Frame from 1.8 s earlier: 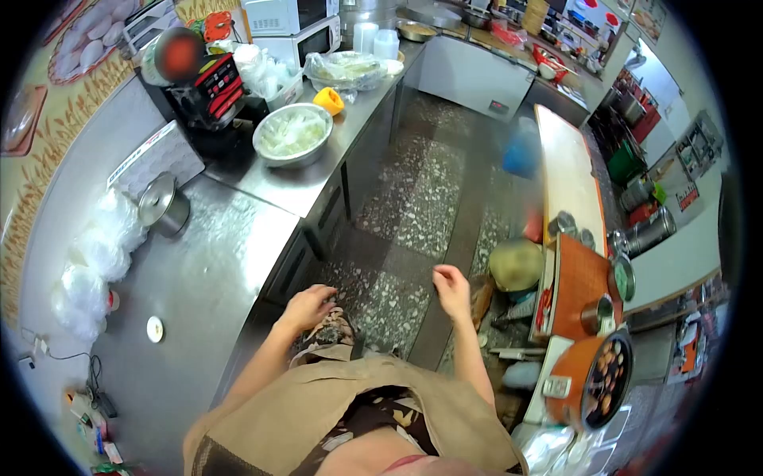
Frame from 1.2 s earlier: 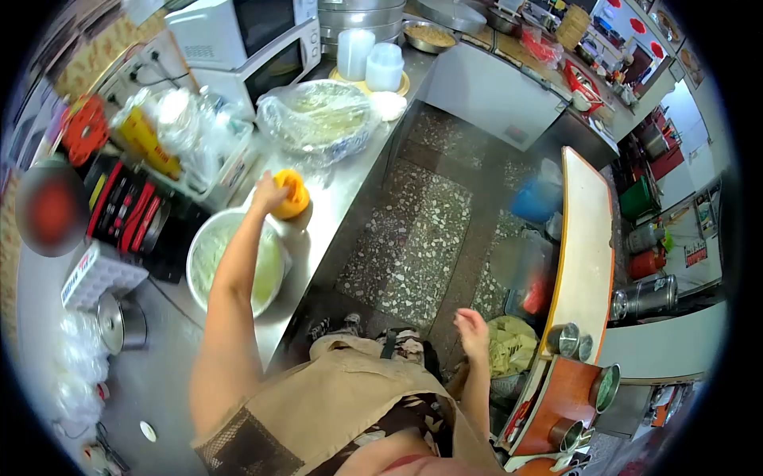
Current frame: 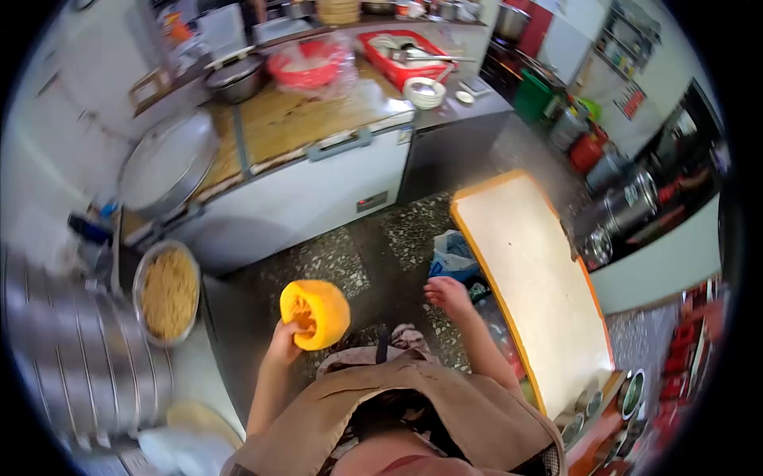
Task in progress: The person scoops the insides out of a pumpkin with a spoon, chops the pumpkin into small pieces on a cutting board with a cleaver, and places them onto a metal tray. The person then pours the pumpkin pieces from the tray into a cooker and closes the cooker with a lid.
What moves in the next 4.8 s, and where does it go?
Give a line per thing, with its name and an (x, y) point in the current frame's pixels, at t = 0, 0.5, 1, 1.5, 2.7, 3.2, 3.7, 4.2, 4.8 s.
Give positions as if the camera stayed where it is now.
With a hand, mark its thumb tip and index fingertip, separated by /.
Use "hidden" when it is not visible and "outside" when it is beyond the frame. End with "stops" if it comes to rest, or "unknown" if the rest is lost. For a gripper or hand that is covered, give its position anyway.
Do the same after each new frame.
peeled yellow pumpkin: (315, 314) (487, 72) (563, 92) (596, 115) (673, 222) (698, 299) (705, 311) (709, 291) (709, 272)
left hand: (302, 329)/(309, 306) (453, 119)/(458, 117) (539, 113)/(539, 113) (574, 134)/(576, 141) (652, 222)/(653, 229) (681, 301)/(680, 307) (689, 314)/(687, 314) (699, 292)/(695, 291) (697, 271)/(696, 275)
right hand: (434, 280)/(431, 281) (504, 191)/(501, 190) (559, 156)/(556, 155) (553, 191)/(551, 192) (654, 271)/(652, 270) (661, 334)/(659, 334) (685, 350)/(684, 349) (698, 301)/(696, 300) (697, 271)/(695, 270)

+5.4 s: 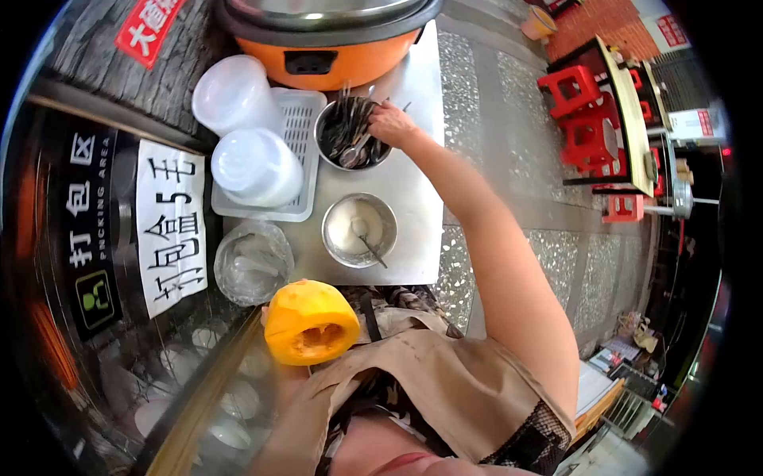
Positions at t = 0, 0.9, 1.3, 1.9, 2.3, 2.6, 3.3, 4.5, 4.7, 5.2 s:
peeled yellow pumpkin: (311, 322) (514, 243) (587, 257) (617, 219) (629, 142) (637, 127) (643, 125) (628, 63) stops
metal spoon: (384, 120) (554, 245) (615, 260) (636, 220) (642, 140) (641, 125) (650, 127) hidden hidden (636, 63)
left hand: (264, 316)/(290, 296) (490, 219)/(514, 209) (581, 240)/(590, 236) (621, 210)/(612, 203) (630, 133)/(620, 132) (640, 119)/(629, 120) (645, 111)/(637, 119) (625, 49)/(622, 61) (627, 48)/(624, 59) (631, 53)/(626, 62)
right hand: (377, 130)/(380, 132) (563, 259)/(567, 249) (616, 276)/(622, 267) (635, 238)/(641, 228) (645, 159)/(648, 148) (644, 139)/(646, 133) (653, 137)/(653, 135) (636, 74)/(636, 73) (636, 68)/(636, 66) (641, 72)/(641, 71)

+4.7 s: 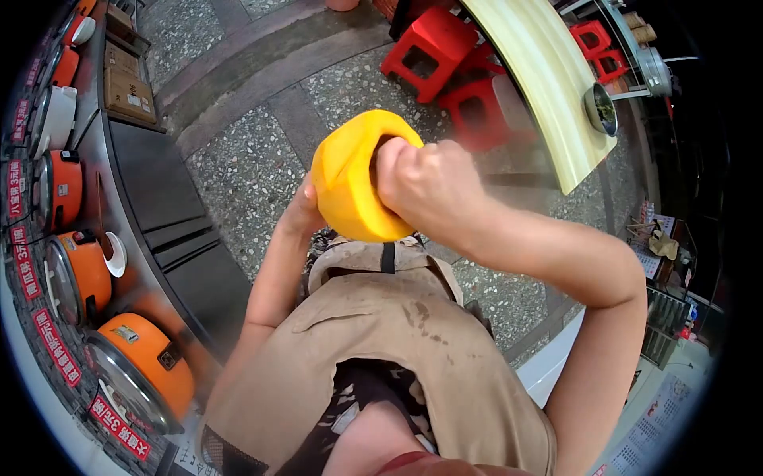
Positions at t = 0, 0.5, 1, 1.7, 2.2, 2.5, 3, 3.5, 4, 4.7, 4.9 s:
peeled yellow pumpkin: (365, 175) (398, 151) (416, 174) (412, 176) (419, 169) (436, 178) (450, 177) (478, 178) (494, 187) (497, 199) (498, 190)
metal spoon: hidden (419, 123) (431, 136) (445, 153) hidden hidden hidden (516, 158) (534, 169) (530, 184) (529, 187)
left hand: (303, 189)/(368, 145) (346, 157)/(394, 120) (363, 156)/(411, 135) (351, 160)/(404, 141) (361, 160)/(408, 139) (377, 162)/(428, 151) (391, 171)/(453, 148) (430, 169)/(469, 147) (451, 175)/(488, 160) (466, 179)/(495, 174) (453, 166)/(492, 161)
right hand: (414, 166)/(414, 156) (454, 141)/(456, 135) (443, 168)/(449, 160) (475, 173)/(477, 153) (458, 173)/(458, 170) (462, 174)/(465, 171) (473, 180)/(479, 174) (536, 184)/(543, 190) (548, 198)/(554, 196) (519, 207)/(524, 203) (547, 209)/(552, 203)

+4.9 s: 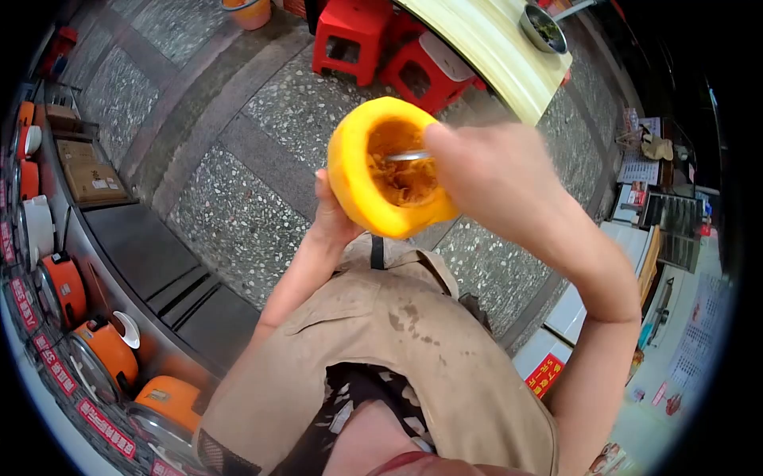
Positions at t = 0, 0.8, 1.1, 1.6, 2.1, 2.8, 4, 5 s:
peeled yellow pumpkin: (390, 168) (383, 183) (368, 179) (366, 185) (333, 159) (356, 179) (357, 181) (348, 184)
metal spoon: (409, 156) (386, 164) (365, 143) (375, 134) (383, 125) (360, 135) (351, 159) (341, 189)
left hand: (311, 169)/(383, 136) (308, 175)/(380, 148) (294, 169)/(364, 145) (304, 200)/(356, 139) (302, 225)/(288, 136) (273, 175)/(345, 144) (292, 168)/(353, 148) (302, 157)/(346, 147)
right hand: (445, 172)/(448, 162) (418, 181)/(422, 165) (412, 158)/(419, 153) (396, 187)/(396, 177) (405, 136)/(412, 132) (406, 133)/(397, 115) (397, 184)/(398, 180) (379, 188)/(383, 182)

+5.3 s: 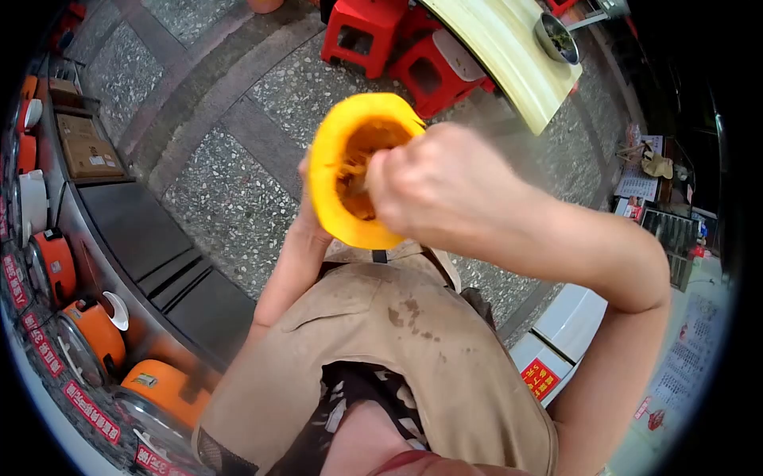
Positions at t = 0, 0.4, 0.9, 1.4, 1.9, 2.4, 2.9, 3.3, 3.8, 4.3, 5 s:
peeled yellow pumpkin: (364, 170) (352, 155) (359, 168) (367, 163) (367, 177) (353, 166) (357, 161) (362, 169) (361, 167) (368, 172) (267, 151)
metal spoon: (361, 184) (364, 125) (383, 131) (400, 137) hidden hidden hidden hidden hidden (457, 222) (299, 139)
left hand: (316, 138)/(364, 131) (284, 142)/(346, 122) (287, 171)/(353, 144) (284, 157)/(353, 131) (299, 167)/(357, 148) (284, 170)/(346, 139) (290, 177)/(334, 134) (294, 176)/(337, 132) (292, 198)/(347, 135) (326, 194)/(345, 125) (218, 186)/(244, 126)
right hand: (415, 198)/(411, 180) (414, 146)/(418, 136) (383, 164)/(385, 154) (432, 159)/(440, 149) (385, 197)/(387, 188) (369, 177)/(373, 168) (398, 164)/(404, 158) (379, 196)/(376, 178) (392, 176)/(399, 160) (398, 193)/(392, 175) (322, 148)/(324, 130)

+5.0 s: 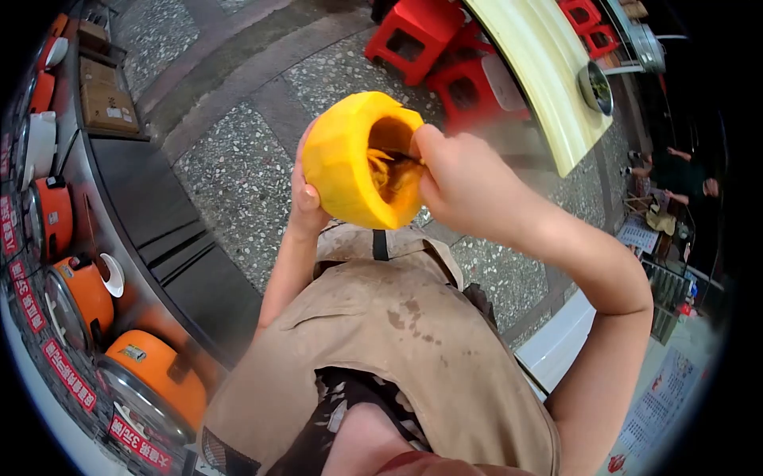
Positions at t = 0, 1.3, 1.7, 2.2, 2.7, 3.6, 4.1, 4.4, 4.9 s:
peeled yellow pumpkin: (364, 159) outside outside hidden hidden outside hidden hidden outside
metal spoon: (405, 158) hidden outside hidden hidden outside hidden hidden outside
left hand: (314, 188)/(330, 121) outside unknown
right hand: (430, 174)/(431, 156) outside outside unknown

